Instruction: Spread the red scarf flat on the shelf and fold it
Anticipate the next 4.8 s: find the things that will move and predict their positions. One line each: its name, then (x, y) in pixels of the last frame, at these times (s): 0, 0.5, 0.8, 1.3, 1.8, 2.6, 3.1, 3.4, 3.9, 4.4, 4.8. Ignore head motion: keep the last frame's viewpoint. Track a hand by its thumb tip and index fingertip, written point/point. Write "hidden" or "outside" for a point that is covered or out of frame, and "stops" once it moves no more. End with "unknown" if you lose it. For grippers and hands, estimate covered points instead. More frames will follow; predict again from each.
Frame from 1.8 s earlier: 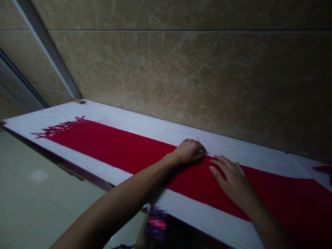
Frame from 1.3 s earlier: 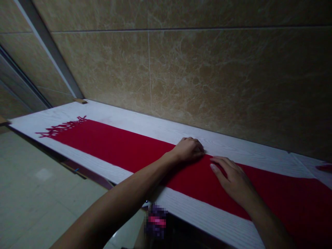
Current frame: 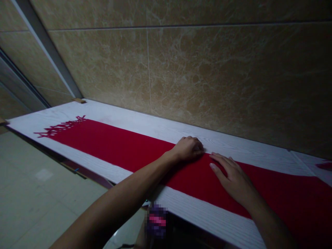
left hand: (202, 153)/(202, 152) (202, 152)/(202, 152) (202, 153)/(202, 152) (202, 153)/(202, 152) (202, 153)/(201, 152) (201, 152)/(201, 152) (203, 152)/(201, 143) (200, 149)/(202, 141) (200, 153)/(199, 143) (190, 163)/(185, 147) (192, 170)/(187, 151)

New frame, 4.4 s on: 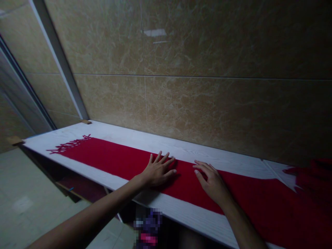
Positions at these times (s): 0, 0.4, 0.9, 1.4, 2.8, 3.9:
long red fringed scarf: (187, 183) (185, 183) (180, 179) (169, 175) (154, 171) (147, 170)
left hand: (177, 172)/(175, 158) (179, 177)/(176, 162) (170, 172)/(169, 159) unknown
right hand: (196, 170)/(192, 168) (196, 169)/(192, 169) (199, 169)/(194, 167) (200, 169)/(196, 167) (194, 175)/(195, 165) (226, 186)/(223, 176)

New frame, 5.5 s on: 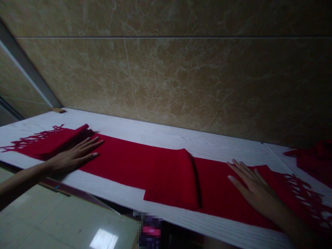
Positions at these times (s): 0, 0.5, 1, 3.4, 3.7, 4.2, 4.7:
long red fringed scarf: (118, 162) (112, 159) (110, 161) (123, 163) (119, 163) (122, 156) (118, 157)
right hand: (228, 177)/(225, 164) (228, 177)/(226, 165) (227, 176)/(224, 164) (240, 176)/(236, 162) (239, 179)/(234, 165) (245, 180)/(238, 165) (249, 184)/(236, 173)

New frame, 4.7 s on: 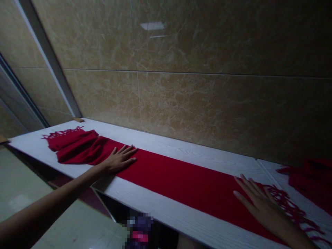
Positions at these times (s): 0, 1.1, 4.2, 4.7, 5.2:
long red fringed scarf: (122, 162) (133, 168) (147, 163) (140, 164) (139, 164)
left hand: (137, 158)/(136, 149) (143, 156)/(145, 149) (181, 163)/(175, 172) (179, 163)/(173, 170) (177, 162)/(172, 169)
right hand: (241, 198)/(231, 187) (259, 174)/(256, 174) unknown

